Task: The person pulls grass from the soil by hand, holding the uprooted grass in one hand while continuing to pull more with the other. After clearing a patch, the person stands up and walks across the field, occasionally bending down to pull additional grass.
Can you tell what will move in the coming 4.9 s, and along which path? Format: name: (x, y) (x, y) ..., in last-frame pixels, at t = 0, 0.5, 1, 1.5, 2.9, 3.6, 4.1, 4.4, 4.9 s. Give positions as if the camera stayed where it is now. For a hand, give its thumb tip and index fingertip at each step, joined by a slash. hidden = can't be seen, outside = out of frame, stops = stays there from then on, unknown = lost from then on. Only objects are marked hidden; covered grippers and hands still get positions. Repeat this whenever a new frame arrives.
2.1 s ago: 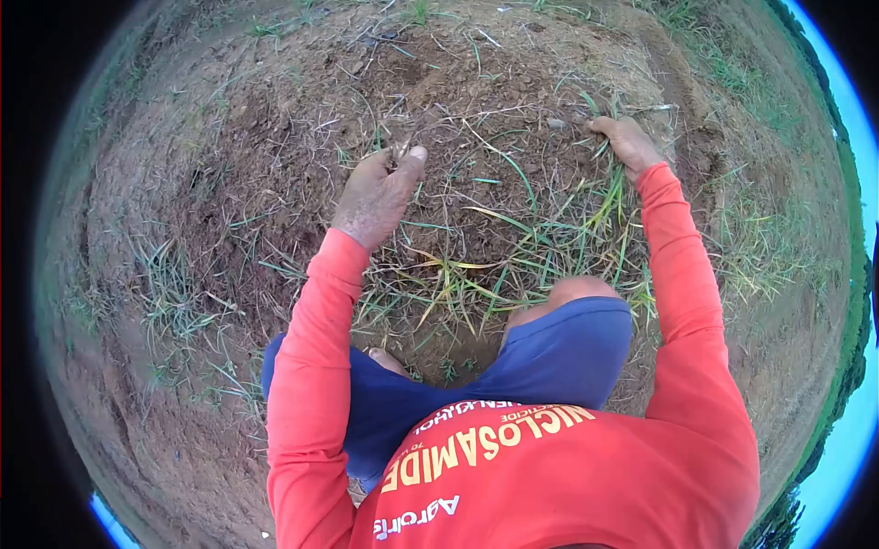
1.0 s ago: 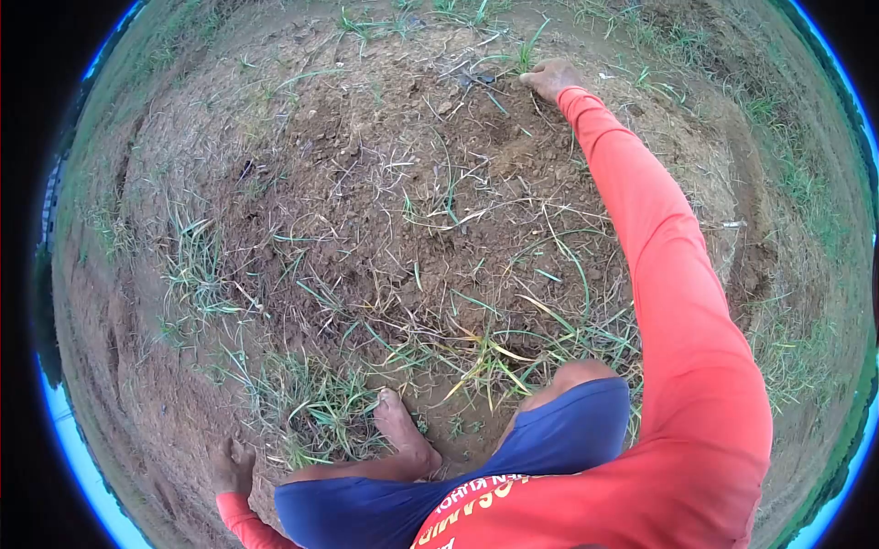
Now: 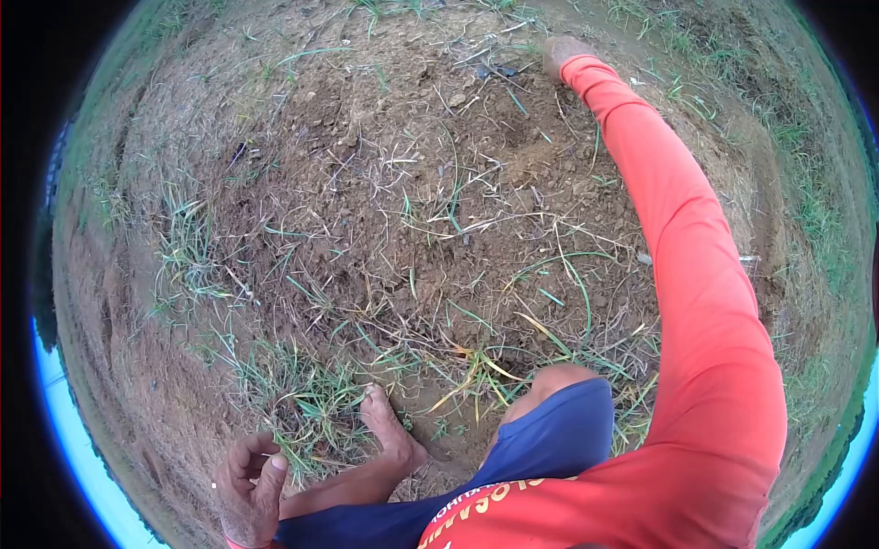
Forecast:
small green grass tuft: (541, 48) (567, 45) (592, 51) (435, 206) hidden hidden hidden hidden hidden
thin green grass sprig: hidden hidden hidden hidden (272, 227) (247, 190) (193, 227) hidden hidden
left hand: (284, 459)/(273, 442) (290, 475)/(278, 459) (290, 463)/(279, 444) (320, 395)/(301, 338) (251, 227)/(242, 213) (250, 216)/(247, 211) (206, 240)/(209, 237) (222, 247)/(227, 242) (231, 237)/(230, 233)
right hand: (545, 56)/(550, 52) (575, 49)/(581, 47) (587, 64)/(601, 61) (480, 196)/(472, 182) (482, 424)/(491, 394) (491, 410)/(501, 379) (486, 412)/(498, 382) (471, 410)/(481, 379) (494, 411)/(503, 383)

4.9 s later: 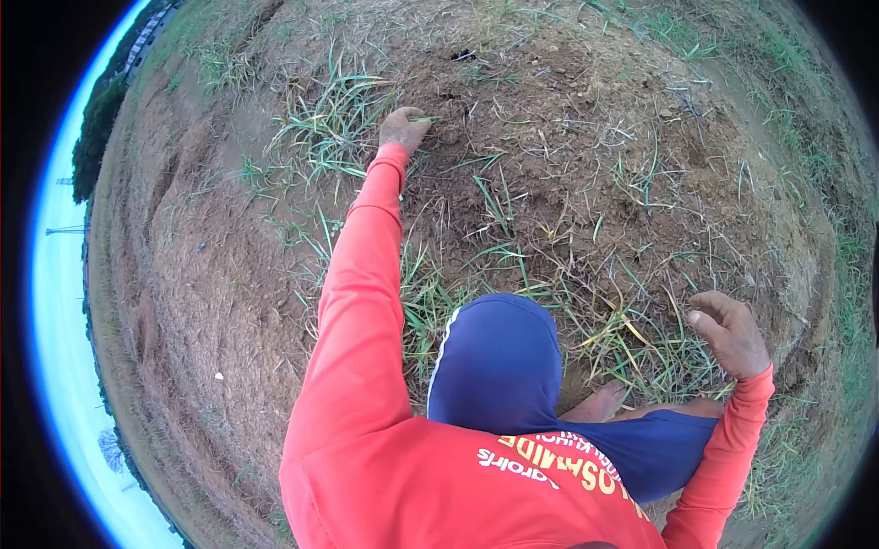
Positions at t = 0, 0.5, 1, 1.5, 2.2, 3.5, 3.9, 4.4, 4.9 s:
yellow-green grass clump: (618, 323) (618, 323) (618, 323) (618, 323) (618, 323) (608, 318) (610, 317) (620, 333) (675, 324)
left hand: (427, 117)/(420, 115) (418, 109)/(419, 115) (425, 126)/(422, 130) (356, 216)/(353, 219) (364, 325)/(354, 302) (637, 202)/(615, 178) (621, 187)/(597, 166) (617, 191)/(596, 169) (603, 193)/(586, 169)
right hand: (698, 318)/(696, 305) (689, 306)/(689, 294) (682, 308)/(681, 295) (677, 319)/(675, 309) (677, 317)/(675, 308) (625, 322)/(625, 315) (622, 323)/(623, 319) (630, 332)/(632, 328) (669, 315)/(672, 313)

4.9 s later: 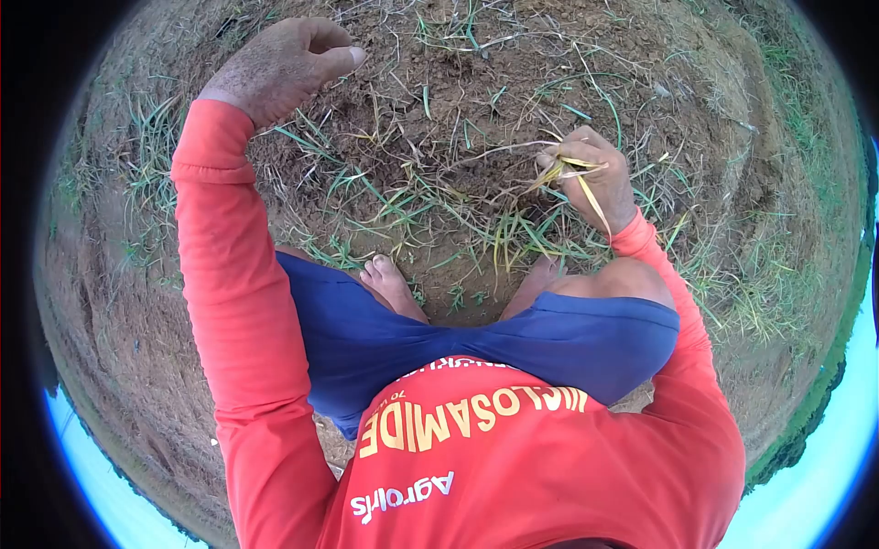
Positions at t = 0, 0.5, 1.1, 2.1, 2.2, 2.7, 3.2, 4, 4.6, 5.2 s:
yellow-green grass clump: (566, 170) (641, 81) (515, 13) (481, 3) outside (496, 11) (523, 12) (581, 13) outside outside
left hand: (357, 62)/(339, 51) (462, 60)/(451, 50) (501, 23)/(480, 48) (456, 19)/(441, 42) (445, 17)/(431, 40) (478, 21)/(460, 44) (516, 24)/(508, 48) (568, 21)/(559, 35) (579, 2)/(563, 21) outside/(534, 13)
right hand: (551, 162)/(553, 158) (614, 87)/(609, 85) (625, 206)/(627, 218) (612, 215)/(607, 224) (611, 217)/(607, 229) (655, 245)/(653, 264) (703, 218)/(692, 217) (706, 158)/(702, 146) (657, 171)/(669, 158) (671, 163)/(677, 158)

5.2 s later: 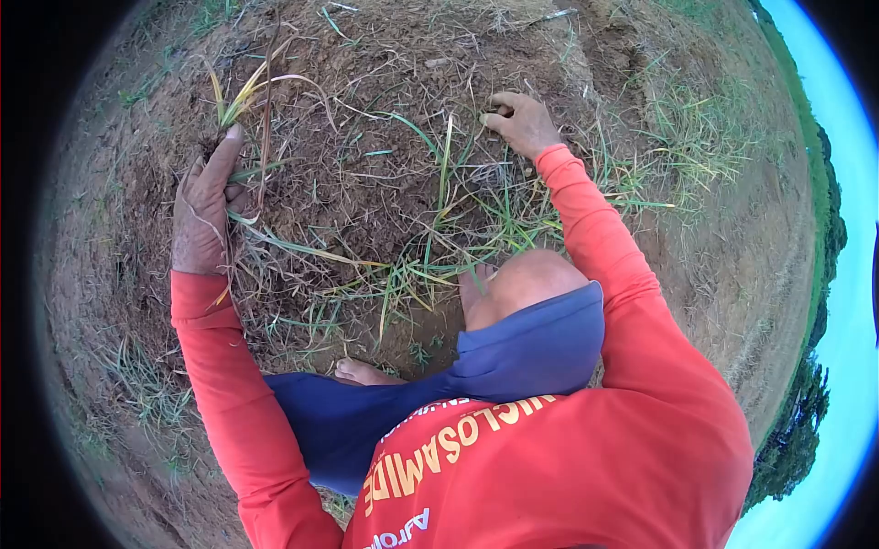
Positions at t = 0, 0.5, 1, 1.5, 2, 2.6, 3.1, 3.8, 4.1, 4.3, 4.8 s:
yellow-green grass clump: (228, 118) (218, 123) (208, 131) (200, 199) (191, 212) (185, 202) (300, 202) (209, 141) (205, 150) (209, 156) (213, 154)
long-bladed green grass tuft: (446, 167) (446, 167) (437, 166) (441, 176) (465, 173) (525, 56) hidden hidden hidden hidden hidden
left hand: (231, 135)/(243, 149) (226, 136)/(234, 150) (216, 148)/(227, 165) (196, 159)/(198, 184) (190, 164)/(191, 193) (180, 169)/(196, 180) (293, 159)/(300, 160) (217, 191)/(226, 165) (222, 188)/(231, 177) (215, 193)/(224, 199) (213, 194)/(219, 180)
right hand: (490, 118)/(496, 106) (535, 92)/(532, 93) (448, 195)/(444, 182) (443, 194)/(451, 192) (460, 174)/(462, 170) (490, 90)/(495, 89) (393, 151)/(388, 140) (442, 240)/(443, 230) (440, 239)/(441, 232) (439, 245)/(440, 239) (455, 234)/(456, 226)

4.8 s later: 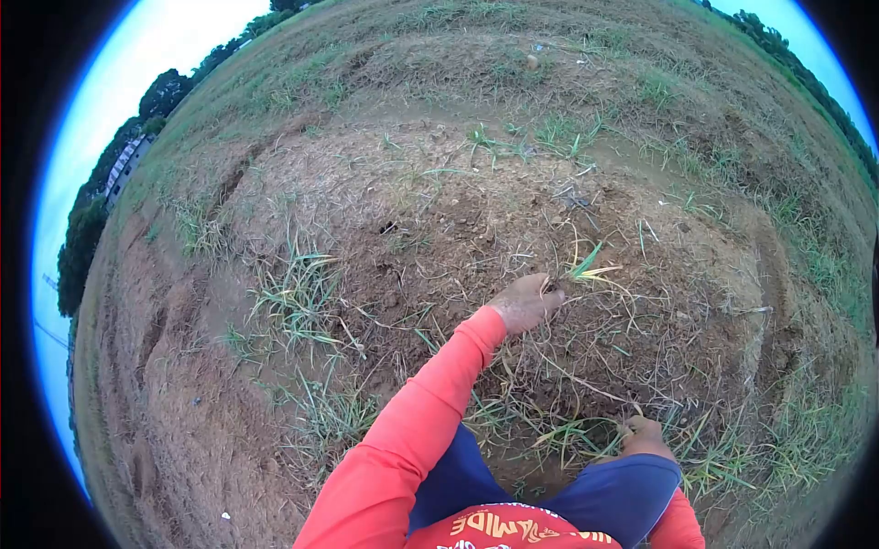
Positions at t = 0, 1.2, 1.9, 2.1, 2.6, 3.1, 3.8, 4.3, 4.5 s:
yellow-green grass clump: (574, 276) (633, 303) (554, 282) (555, 282) (552, 286) (566, 272) (343, 323) (359, 451) (359, 451)
long green grass stalk: (625, 428) (692, 351) hidden hidden hidden hidden hidden hidden hidden
small yellow-green grass tuft: (570, 432) (570, 432) (562, 421) (566, 424) (598, 408) (668, 305) hidden hidden hidden
left hand: (562, 296)/(559, 289) (625, 349)/(617, 337) (554, 307)/(548, 298) (561, 304)/(548, 297) (557, 309)/(548, 300) (576, 296)/(566, 290) (370, 356)/(363, 351) (391, 403)/(389, 399) (456, 366)/(459, 370)
right hand: (622, 430)/(625, 426) (648, 358)/(643, 356) (578, 424)/(579, 422) (579, 428)/(576, 423) (594, 406)/(593, 403) (649, 322)/(646, 326) (596, 331)/(593, 322) (578, 356)/(576, 347) (584, 357)/(584, 345)

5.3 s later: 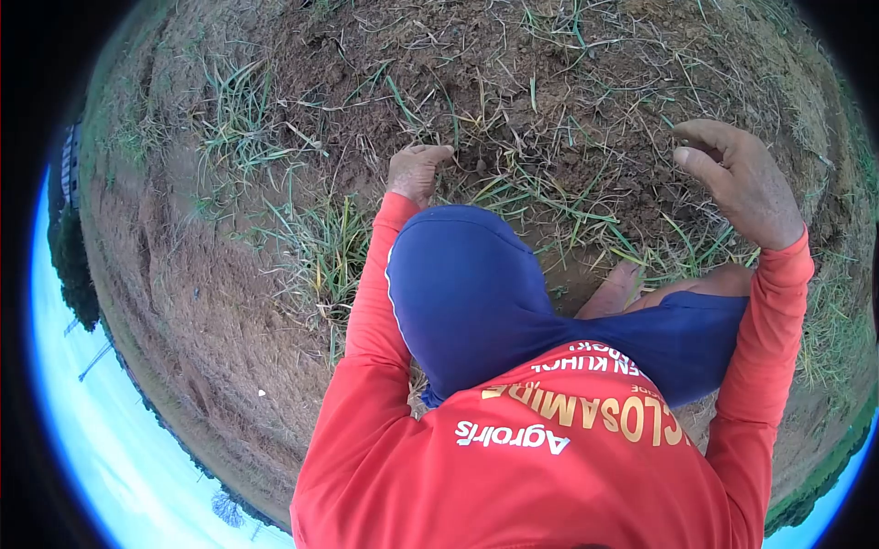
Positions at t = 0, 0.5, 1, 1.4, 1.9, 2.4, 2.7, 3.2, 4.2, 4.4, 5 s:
thin green grass sprig: (453, 137) (411, 95) (292, 162) hidden hidden hidden hidden hidden hidden hidden hidden
left hand: (448, 147)/(446, 151) (396, 120)/(396, 122) (292, 196)/(291, 197) (303, 403)/(298, 399) (315, 385)/(319, 395) (565, 534)/(539, 518) (808, 396)/(799, 381) (824, 354)/(818, 351) (805, 362)/(797, 364) (805, 349)/(804, 358) (802, 355)/(800, 365)
right hand: (689, 152)/(686, 134) (680, 157)/(671, 126) (571, 243)/(569, 216) (567, 382)/(585, 377) (730, 496)/(724, 492) (778, 453)/(771, 452) (808, 426)/(803, 427) (828, 278)/(830, 277) (839, 314)/(836, 315) (819, 356)/(819, 350) (792, 313)/(789, 321)

